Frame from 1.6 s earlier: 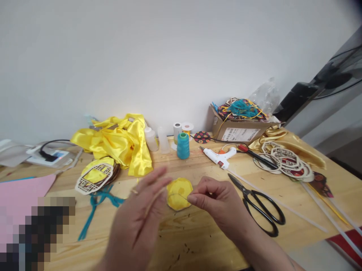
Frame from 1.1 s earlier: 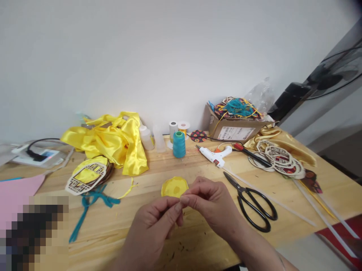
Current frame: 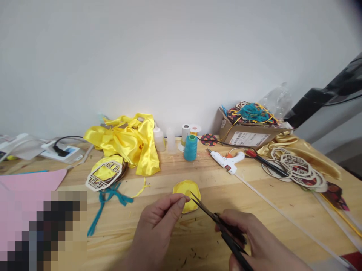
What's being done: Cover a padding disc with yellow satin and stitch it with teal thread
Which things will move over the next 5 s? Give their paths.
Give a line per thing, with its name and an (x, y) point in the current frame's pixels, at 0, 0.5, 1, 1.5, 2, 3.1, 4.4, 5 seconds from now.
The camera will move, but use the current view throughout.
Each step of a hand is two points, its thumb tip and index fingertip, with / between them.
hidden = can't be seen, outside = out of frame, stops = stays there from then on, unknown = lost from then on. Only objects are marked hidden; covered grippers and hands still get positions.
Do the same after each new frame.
large black scissors: (224, 230) (213, 225) (253, 219) (260, 207) stops
length of teal thread: (187, 199) (184, 201) (176, 191) (185, 202) (185, 206) (174, 194) (167, 190) (179, 195)
left hand: (188, 199)/(191, 196) (189, 201)/(196, 196) (172, 188)/(182, 191) (165, 192)/(190, 188) (182, 202)/(189, 192) (174, 196)/(176, 202) (168, 192)/(174, 194) (179, 198)/(183, 195)
right hand: (228, 256)/(224, 243) (209, 243)/(213, 250) (254, 229)/(255, 229) (197, 212)/(194, 209) (185, 207)/(188, 213) (237, 191)/(232, 189) unknown

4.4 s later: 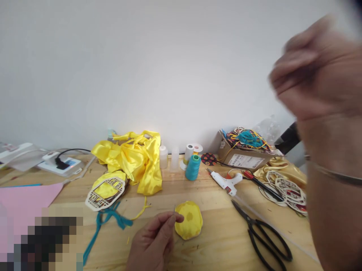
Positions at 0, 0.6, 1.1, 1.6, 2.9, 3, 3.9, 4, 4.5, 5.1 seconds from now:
length of teal thread: (175, 212) (187, 218) (195, 216) (194, 233) (199, 229) (199, 230) (209, 240) (210, 240) (194, 257) (201, 250)
sewing needle: hidden (196, 221) (199, 221) (195, 227) hidden hidden (217, 218) (214, 225) hidden hidden
left hand: (176, 214)/(181, 217) (188, 222)/(191, 218) (198, 221)/(198, 214) (197, 221)/(200, 219) (204, 228)/(211, 228) (204, 228)/(212, 231) (206, 246)/outside unknown

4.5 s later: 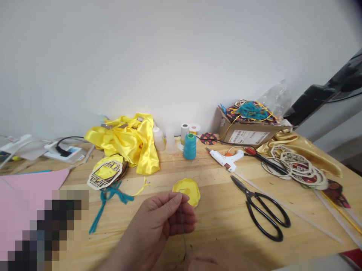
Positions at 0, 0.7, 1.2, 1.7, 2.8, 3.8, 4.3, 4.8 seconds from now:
large black scissors: (259, 205) (259, 205) (259, 205) (251, 199) (223, 226) (268, 216) (220, 234) (227, 238)
length of teal thread: (183, 226) (189, 219) (184, 210) (179, 206) (173, 200) (183, 207) (183, 204) (180, 212)
left hand: (184, 195)/(189, 203) (184, 195)/(186, 203) (184, 199)/(185, 217) (177, 194)/(181, 198) (168, 185)/(172, 185) (171, 187)/(175, 187) (188, 203)/(191, 204) (180, 198)/(182, 197)
right hand: outside (196, 213)/(192, 229) (181, 194)/(182, 200) (246, 196)/(243, 188) (218, 214)/(207, 245) (265, 200)/(247, 224) (211, 262)/(218, 257) (234, 262)/(233, 260)

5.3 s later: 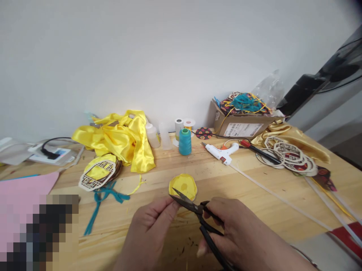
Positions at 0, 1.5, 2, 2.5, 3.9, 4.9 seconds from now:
large black scissors: (206, 220) (264, 210) stops
length of teal thread: (174, 203) (173, 211) (171, 199) (172, 194) (152, 182) (185, 179)
left hand: (184, 200)/(190, 205) (148, 178)/(177, 185) (153, 179)/(180, 188) (143, 183)/(178, 179) (152, 186)/(156, 186) (186, 183)/(189, 191)

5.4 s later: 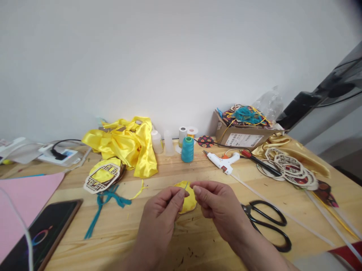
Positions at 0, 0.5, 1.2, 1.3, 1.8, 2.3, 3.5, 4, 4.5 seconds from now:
length of teal thread: (186, 186) (186, 185) (187, 186) (188, 187) (188, 193) (188, 196) (195, 125) (192, 164) (188, 210)
sewing needle: (191, 187) (187, 195) (190, 189) (191, 190) (188, 191) (188, 195) (201, 108) (195, 146) (189, 190)
left hand: (187, 190)/(190, 197) (186, 186)/(191, 194) (186, 190)/(189, 198) (187, 191)/(189, 201) (190, 194)/(189, 215) (191, 197)/(185, 220) (176, 179)/(175, 161) (198, 216)/(207, 224) (196, 232)/(214, 239)
right hand: (192, 189)/(190, 191) (190, 194)/(189, 200) (196, 187)/(190, 189) (192, 193)/(188, 189) (189, 193)/(187, 191) (188, 198)/(186, 194) (204, 95)/(206, 102) unknown

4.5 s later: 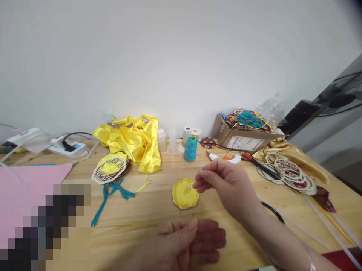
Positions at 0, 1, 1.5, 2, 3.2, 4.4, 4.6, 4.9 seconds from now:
large black scissors: (271, 213) (271, 213) (271, 213) (271, 213) (253, 218) (214, 215) (215, 215) (243, 219)
length of teal thread: (192, 202) (190, 205) (189, 248) (185, 241) (188, 215) stops
left hand: (200, 222)/(216, 230) (190, 204)/(195, 210) (193, 203)/(194, 206) (189, 197)/(192, 200) (188, 193)/(190, 195) (191, 199)/(197, 198) (192, 199)/(197, 198) (178, 187)/(184, 191)

